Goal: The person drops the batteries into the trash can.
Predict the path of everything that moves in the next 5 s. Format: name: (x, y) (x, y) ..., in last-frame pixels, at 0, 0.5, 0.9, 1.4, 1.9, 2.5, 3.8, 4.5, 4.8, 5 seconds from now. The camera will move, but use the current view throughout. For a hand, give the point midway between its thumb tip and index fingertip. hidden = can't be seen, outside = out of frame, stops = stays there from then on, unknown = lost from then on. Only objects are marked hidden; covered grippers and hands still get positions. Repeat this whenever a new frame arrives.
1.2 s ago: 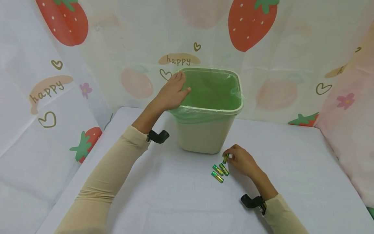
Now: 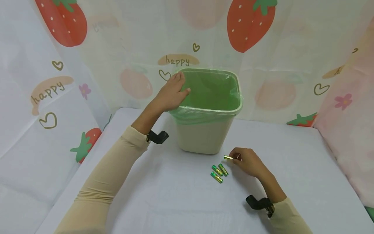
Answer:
green and gold battery: (229, 158) (229, 152) (229, 149) (230, 145) (229, 137) (228, 129) (218, 98) (209, 91) (206, 94) (205, 100)
right hand: (226, 157) (224, 152) (224, 149) (225, 144) (225, 138) (223, 130) (214, 101) (205, 95) (202, 98) (201, 98)

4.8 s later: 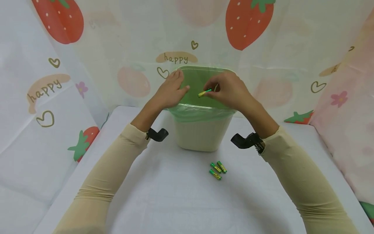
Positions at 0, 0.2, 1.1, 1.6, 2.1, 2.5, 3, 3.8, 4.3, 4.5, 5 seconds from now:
right hand: (201, 96) (200, 96) (209, 103) (217, 116) (217, 135) (217, 147) (217, 156) (218, 162) (219, 164) stops

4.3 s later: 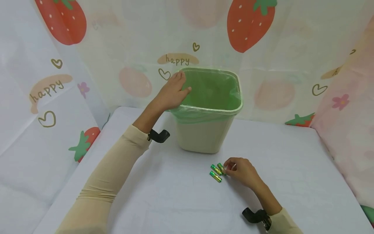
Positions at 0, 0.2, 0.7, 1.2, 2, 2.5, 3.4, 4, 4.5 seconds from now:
green and gold battery: (222, 169) (222, 169) (222, 170) (221, 170) (227, 164) (229, 160) (234, 145) (235, 131) (232, 114)
right hand: (219, 166) (219, 167) (220, 168) (220, 168) (223, 160) (225, 156) (229, 143) (231, 128) (228, 111)

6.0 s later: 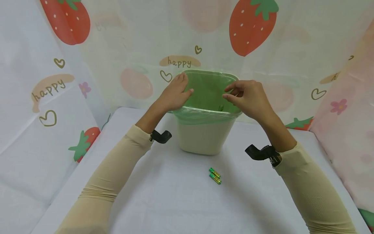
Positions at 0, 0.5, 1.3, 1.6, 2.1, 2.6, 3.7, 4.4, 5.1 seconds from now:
right hand: (220, 96) (222, 98) (225, 114) (223, 124) (215, 143) (213, 158) (213, 166) (213, 170) (213, 174)

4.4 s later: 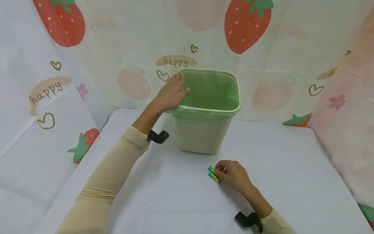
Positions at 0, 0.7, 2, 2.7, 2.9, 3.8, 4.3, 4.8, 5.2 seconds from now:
green and gold battery: (214, 172) (214, 172) (224, 167) (223, 163) (223, 159) (223, 124) (220, 102) (210, 93) hidden
right hand: (211, 168) (212, 172) (219, 163) (218, 159) (218, 156) (219, 122) (216, 100) (206, 91) (210, 92)

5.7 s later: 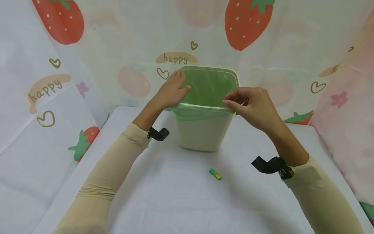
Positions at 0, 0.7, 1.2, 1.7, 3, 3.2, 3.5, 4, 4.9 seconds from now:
green and gold battery: (216, 174) (216, 174) (216, 174) (216, 174) (215, 176) (217, 176) (220, 171) (224, 165) (228, 160)
right hand: (219, 104) (216, 138) (214, 157) (212, 167) (214, 175) (214, 173) (216, 168) (219, 164) (222, 157)

